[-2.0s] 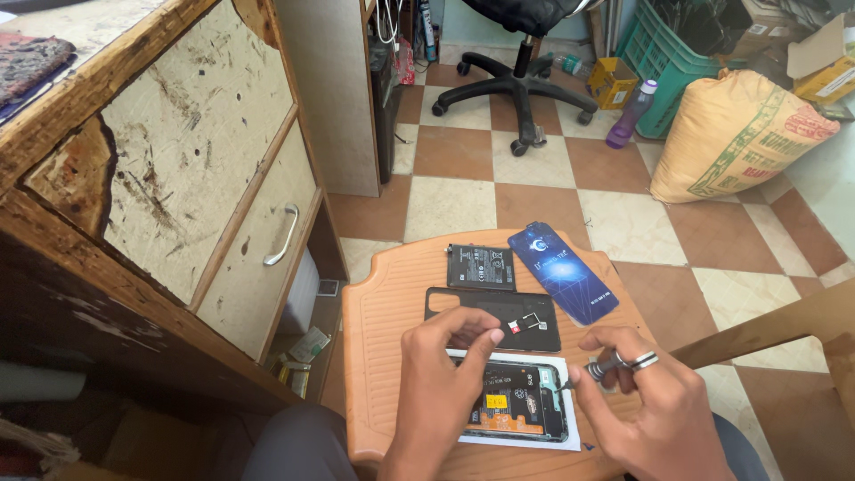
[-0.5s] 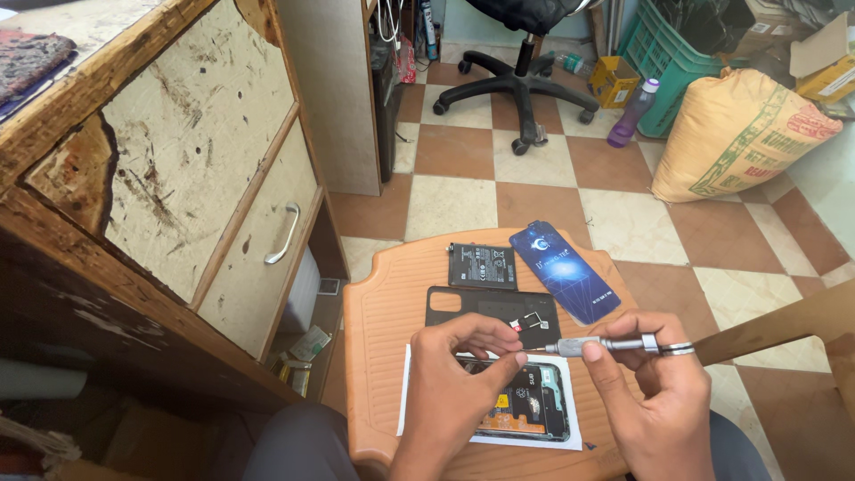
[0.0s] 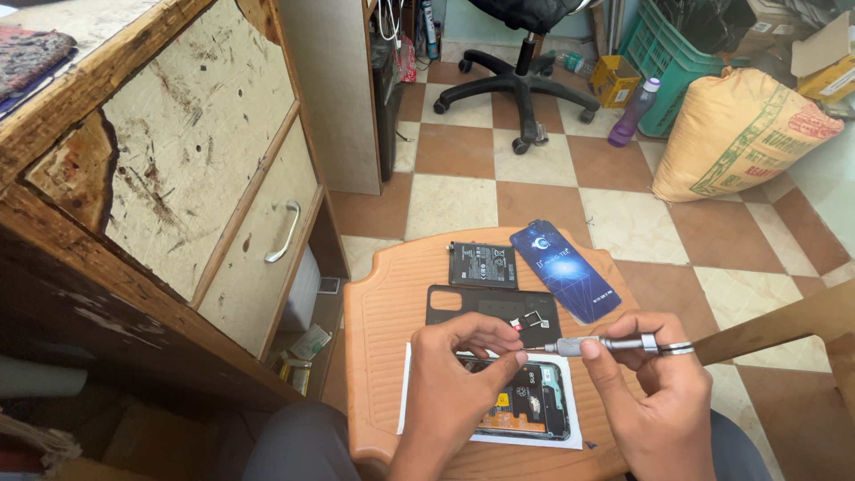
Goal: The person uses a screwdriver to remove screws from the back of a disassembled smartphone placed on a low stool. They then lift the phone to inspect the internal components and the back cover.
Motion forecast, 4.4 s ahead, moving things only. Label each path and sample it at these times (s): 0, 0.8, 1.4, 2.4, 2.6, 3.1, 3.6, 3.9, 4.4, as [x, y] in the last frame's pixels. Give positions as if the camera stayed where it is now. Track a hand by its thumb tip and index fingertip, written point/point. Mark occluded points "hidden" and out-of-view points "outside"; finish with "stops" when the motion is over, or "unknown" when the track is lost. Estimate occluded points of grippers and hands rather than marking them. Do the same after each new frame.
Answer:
silver precision screwdriver: [594, 346] [622, 365] [600, 382] stops
left hand: [521, 356]/[514, 339] [450, 326]/[460, 306] [449, 337]/[457, 327] [466, 339]/[466, 329] [467, 339]/[466, 333] [467, 335]/[462, 332] [468, 327]/[461, 313] [465, 319]/[459, 312] [499, 338]/[492, 320]
right hand: [591, 349]/[612, 331] [608, 357]/[628, 319] [583, 379]/[592, 343] [592, 392]/[587, 343] [593, 395]/[589, 350] [598, 400]/[596, 363] [592, 395]/[593, 357] [588, 381]/[595, 352] [588, 394]/[593, 358]

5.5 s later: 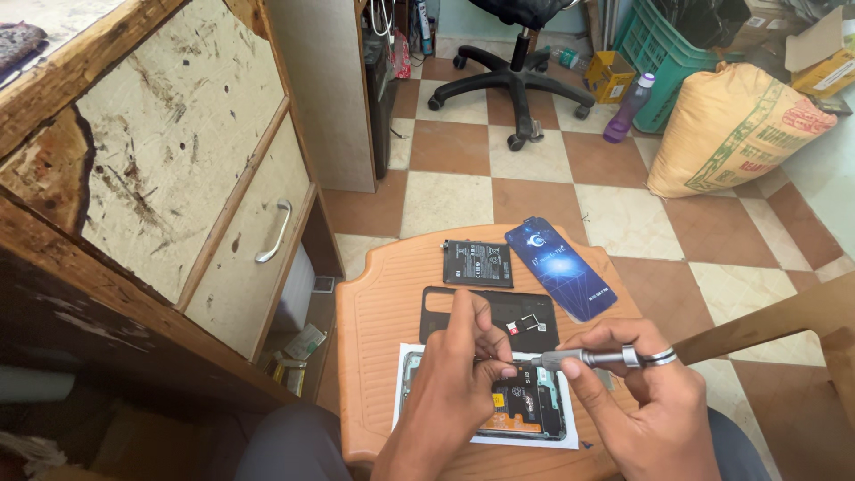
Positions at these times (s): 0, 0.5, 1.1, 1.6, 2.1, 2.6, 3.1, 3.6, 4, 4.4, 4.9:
silver precision screwdriver: [580, 358] [583, 358] [579, 357] [577, 361] [599, 394] [597, 403] [600, 429] stops
left hand: [502, 362]/[489, 325] [503, 360]/[489, 330] [506, 357]/[489, 330] [533, 388]/[506, 334] [413, 330]/[428, 294] [416, 338]/[425, 295] [418, 336]/[432, 298] [412, 336]/[405, 282] [421, 357]/[411, 290] [422, 361]/[414, 308] [420, 363]/[414, 321]
right hand: [573, 363]/[589, 343] [575, 362]/[593, 339] [574, 363]/[592, 339] [572, 368]/[589, 325] [588, 393]/[598, 378] [594, 421]/[597, 399] [574, 423]/[591, 398] [586, 428]/[598, 389] [595, 416]/[604, 388] [597, 416]/[598, 397] [585, 412]/[589, 401]

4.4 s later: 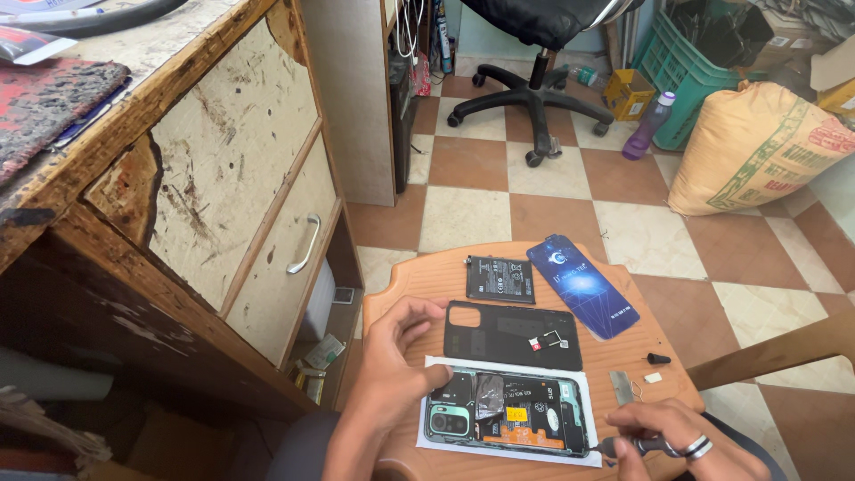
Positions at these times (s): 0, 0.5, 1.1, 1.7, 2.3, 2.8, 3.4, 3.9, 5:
silver precision screwdriver: [628, 446] [627, 448] [622, 445] [626, 446] [646, 399] hidden hidden hidden hidden
teal smartphone with exposed internals: [506, 410] [506, 410] [506, 410] [506, 410] [506, 410] [503, 407] [504, 410] [505, 415] [534, 395]
SIM tray with red and white card: [544, 341] [544, 341] [544, 341] [544, 341] [544, 341] [544, 341] [541, 340] hidden [625, 298]
left hand: [447, 371]/[441, 320] [445, 372]/[440, 332] [446, 373]/[439, 336] [446, 375]/[443, 338] [451, 363]/[447, 311] [499, 418]/[475, 361] [491, 439]/[466, 365] [494, 447]/[462, 382] [515, 414]/[526, 378]
right hand: [619, 431]/[620, 412] [606, 426]/[611, 416] [618, 446]/[621, 406] [609, 436]/[614, 424] [635, 400]/[653, 390] [551, 347]/[548, 328] [538, 347]/[536, 334] [544, 348]/[543, 337] [638, 309]/[627, 299]

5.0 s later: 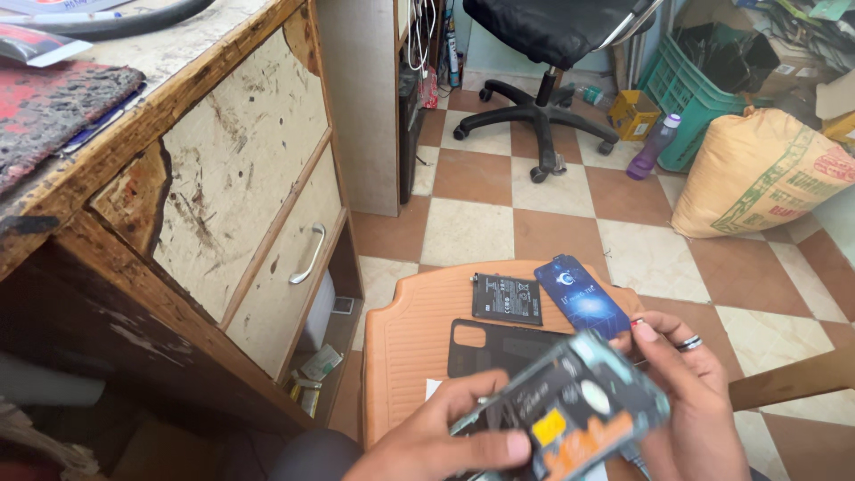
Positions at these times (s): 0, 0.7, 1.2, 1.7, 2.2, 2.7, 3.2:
teal smartphone with exposed internals: [541, 421] [438, 349] [461, 347] [463, 347] [453, 342] [456, 347] [466, 351]
SIM tray with red and white card: [636, 322] [517, 405] [512, 404] [513, 398] hidden hidden hidden
left hand: [522, 441]/[532, 401] [400, 328]/[464, 324] [468, 328]/[457, 310] [483, 331]/[456, 318] [477, 328]/[448, 320] [483, 336]/[451, 308] [505, 343]/[467, 310]
right hand: [650, 334]/[638, 323] [519, 416]/[515, 398] [522, 409]/[517, 397] [518, 412]/[522, 398] [516, 409]/[513, 390] [516, 410]/[509, 405] [520, 408]/[523, 406]

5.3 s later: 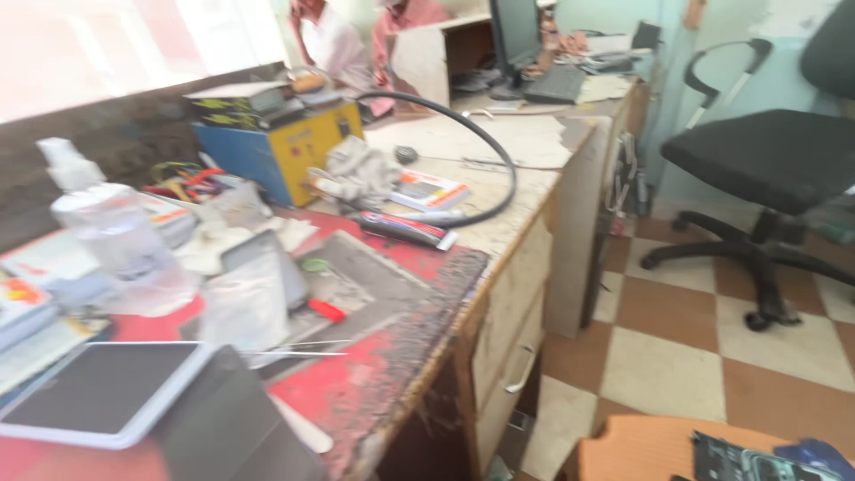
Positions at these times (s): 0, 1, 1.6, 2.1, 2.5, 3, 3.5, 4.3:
teal smartphone with exposed internals: hidden hidden outside outside outside outside outside [641, 477]
metal tweezers: [297, 350] [297, 350] [209, 330] [367, 247] [692, 443] outside outside outside
left hand: [589, 451]/[603, 437] [578, 477]/[583, 450] outside/[571, 452] outside/[553, 450] outside/[558, 468] outside outside/[583, 444] outside/[586, 439]
right hand: [682, 461]/[668, 424] [679, 476]/[669, 448] [292, 337]/[312, 328] [453, 193]/[443, 206] [743, 402]/[732, 415] outside outside outside

